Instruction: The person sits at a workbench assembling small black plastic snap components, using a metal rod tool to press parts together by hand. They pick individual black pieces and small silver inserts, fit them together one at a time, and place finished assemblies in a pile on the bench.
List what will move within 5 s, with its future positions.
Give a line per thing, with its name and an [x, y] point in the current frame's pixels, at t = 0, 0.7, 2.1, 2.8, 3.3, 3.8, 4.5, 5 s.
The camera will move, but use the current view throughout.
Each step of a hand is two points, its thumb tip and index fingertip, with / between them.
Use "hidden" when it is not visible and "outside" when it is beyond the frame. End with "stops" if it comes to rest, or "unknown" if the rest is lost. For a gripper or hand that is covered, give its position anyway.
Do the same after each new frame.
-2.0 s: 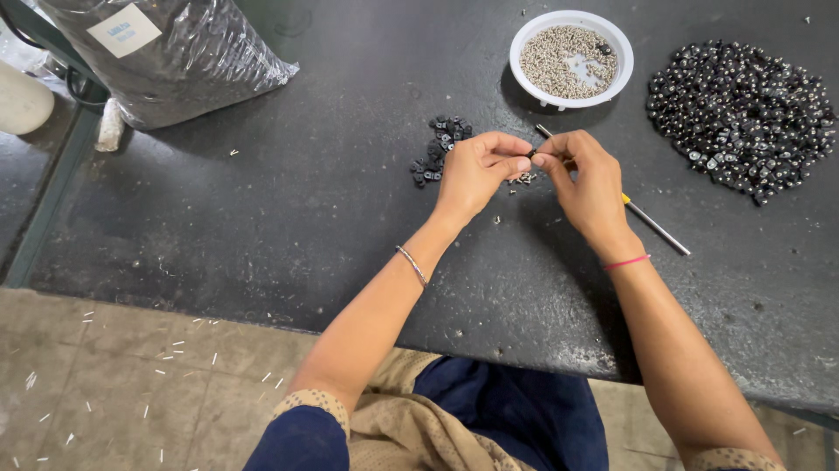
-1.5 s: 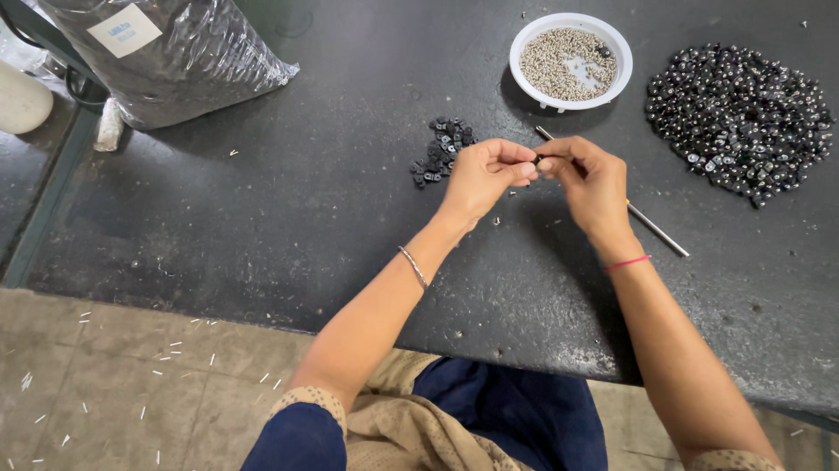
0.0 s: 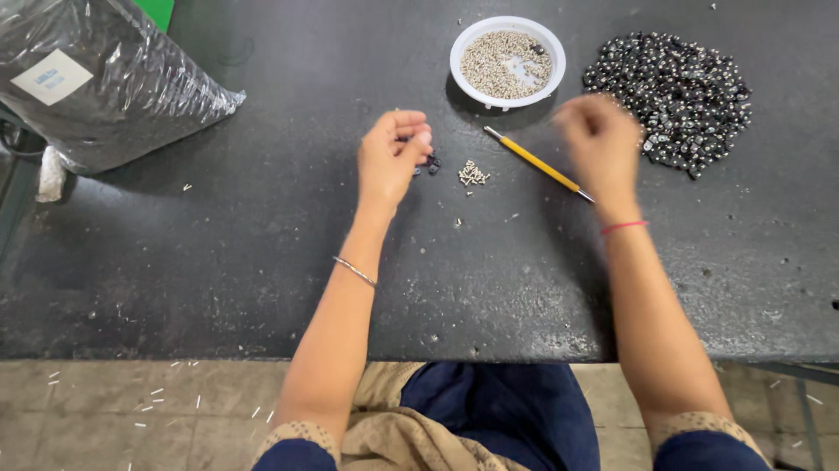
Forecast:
small black plastic snap piece: hidden hidden [482, 155] [494, 160] [494, 150] [463, 128] [444, 125] [440, 129]
left hand: [424, 134]/[421, 117] [397, 136]/[409, 126] [476, 162]/[475, 154] [488, 168]/[488, 161] [488, 159]/[488, 149] [452, 131]/[457, 125] [444, 131]/[452, 127] [443, 130]/[448, 131]
right hand: [569, 116]/[568, 112] [532, 131]/[532, 126] [488, 159]/[497, 153] [501, 159]/[502, 152] [497, 155]/[501, 149] [489, 184]/[489, 176] [501, 157]/[501, 147] [511, 149]/[511, 144]

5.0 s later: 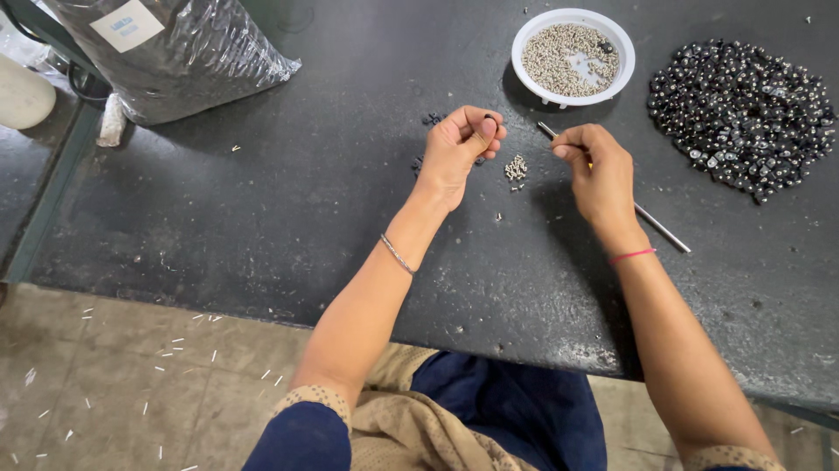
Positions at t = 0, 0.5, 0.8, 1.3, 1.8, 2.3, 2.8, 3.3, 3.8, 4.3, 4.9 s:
metal rod tool with yellow grip: [613, 187] [613, 187] [613, 187] [613, 187] [613, 187] [613, 187] [612, 186] [612, 176] [615, 152] [618, 155] [597, 169]
small black plastic snap piece: [490, 119] [524, 138] [536, 143] [541, 147] [545, 150] [545, 157] [535, 149] [502, 124] [500, 126] [503, 132] [499, 140]
left hand: [494, 121]/[498, 122] [519, 140]/[528, 139] [525, 145]/[528, 146] [526, 146]/[535, 149] [532, 154]/[536, 151] [535, 162]/[535, 159] [525, 155]/[534, 140] [494, 126]/[505, 117] [491, 127]/[500, 120] [495, 134]/[503, 127] [497, 142]/[500, 134]
right hand: [561, 148]/[562, 143] [555, 143]/[555, 140] [552, 146]/[555, 141] [549, 148]/[554, 143] [552, 150]/[558, 142] [549, 154]/[553, 152] [566, 147]/[567, 136] [576, 147]/[588, 142] [559, 146]/[563, 132] [557, 154]/[563, 138] [555, 154]/[550, 149]

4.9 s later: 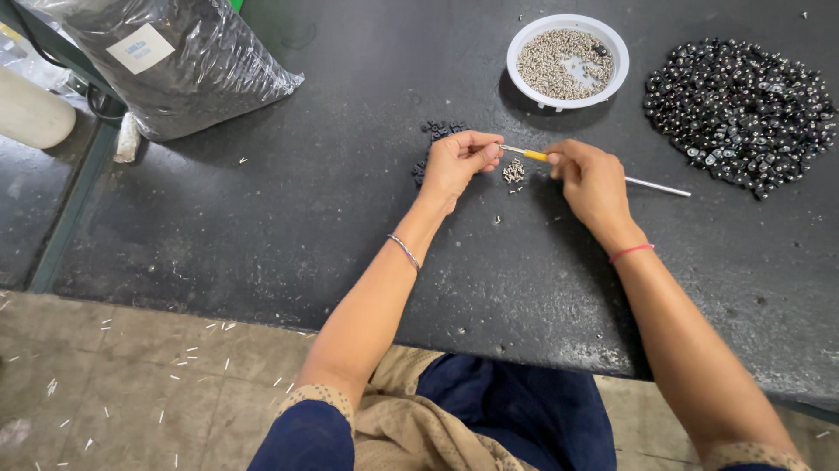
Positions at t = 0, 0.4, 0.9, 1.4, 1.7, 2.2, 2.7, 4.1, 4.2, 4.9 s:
right hand: [554, 157]/[549, 152] [558, 164]/[560, 156] [559, 161]/[562, 155] [563, 152]/[562, 156] [561, 162]/[568, 156] [564, 155]/[568, 154] [563, 153]/[566, 156] [560, 159]/[563, 151] [560, 162]/[565, 153] [561, 169]/[569, 158]

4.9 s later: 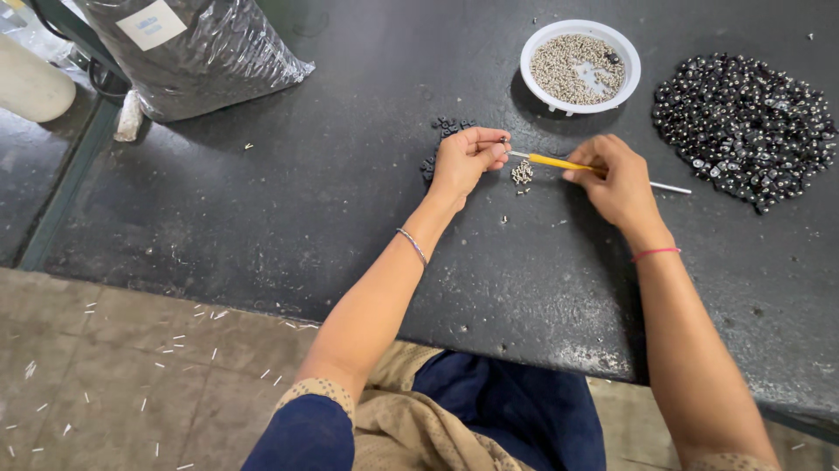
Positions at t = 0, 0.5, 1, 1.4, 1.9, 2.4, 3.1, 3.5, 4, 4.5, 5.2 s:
metal rod tool with yellow grip: [598, 171] [598, 170] [601, 168] [601, 166] [601, 166] [604, 164] [604, 163] [612, 165] [629, 185] stops
small black plastic snap piece: [505, 140] [503, 139] [507, 138] [509, 136] [510, 135] [512, 135] [513, 136] [506, 130] [505, 142] [564, 156] hidden
left hand: [500, 147]/[505, 136] [500, 146]/[504, 136] [505, 142]/[509, 131] [509, 137]/[513, 125] [511, 138]/[514, 126] [512, 139]/[516, 128] [513, 142]/[517, 129] [504, 134]/[513, 121] [497, 143]/[510, 130] [517, 163]/[514, 130] [436, 124]/[435, 117]
right hand: [567, 172]/[575, 161] [573, 164]/[576, 161] [572, 159]/[576, 162] [575, 155]/[576, 160] [570, 167]/[583, 153] [575, 162]/[583, 157] [573, 165]/[583, 156] [587, 154]/[591, 154] [587, 149]/[594, 141] [574, 159]/[577, 153] [578, 158]/[575, 147]

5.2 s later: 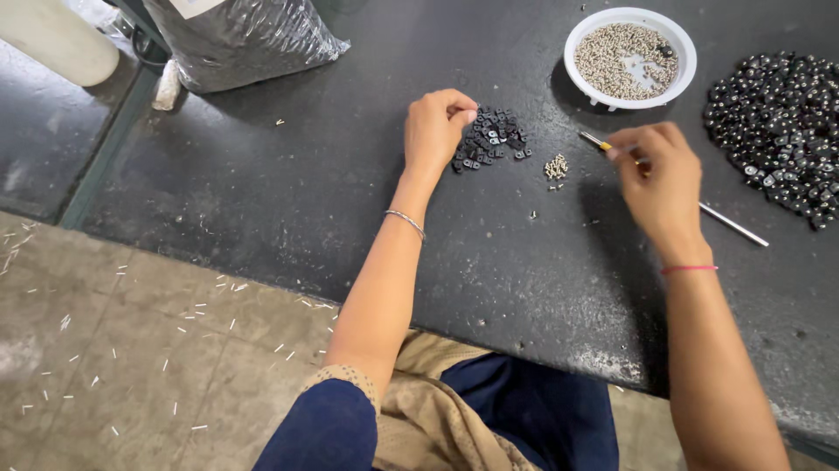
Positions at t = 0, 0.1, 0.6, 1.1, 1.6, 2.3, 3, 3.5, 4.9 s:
left hand: [470, 111]/[469, 103] [465, 111]/[466, 104] [455, 122]/[455, 120] [460, 132]/[459, 126] [451, 147]/[451, 138] [465, 150]/[460, 145] [537, 154]/[528, 143] [555, 152]/[552, 142] [569, 158]/[566, 151]
right hand: [617, 156]/[615, 145] [607, 157]/[606, 147] [599, 168]/[596, 157] [598, 170]/[595, 160] [596, 172]/[593, 161] [573, 172]/[576, 162] [569, 168]/[576, 159] [599, 149]/[604, 154] [584, 154]/[592, 148]

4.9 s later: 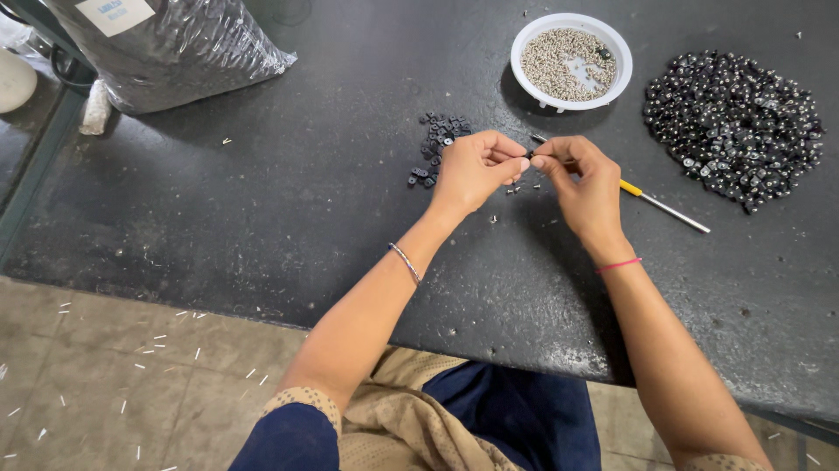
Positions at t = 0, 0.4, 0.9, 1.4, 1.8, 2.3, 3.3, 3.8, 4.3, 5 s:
small black plastic snap piece: [530, 156] [535, 163] [540, 163] [501, 126] [500, 129] [502, 129] [532, 159] [540, 167] [529, 169] hidden
left hand: [525, 161]/[521, 155] [530, 168]/[529, 161] [535, 171]/[535, 161] [502, 132]/[500, 126] [502, 138]/[504, 121] [503, 138]/[507, 122] [528, 168]/[523, 162] [538, 176]/[532, 172] [522, 171]/[518, 163] [417, 109]/[415, 101]
right hand: [538, 157]/[545, 151] [543, 162]/[547, 147] [545, 159]/[547, 159] [541, 194]/[538, 178] [540, 186]/[540, 181] [542, 177]/[542, 169] [539, 159]/[547, 159] [544, 165]/[545, 163] [538, 167]/[538, 165] [643, 127]/[651, 112]

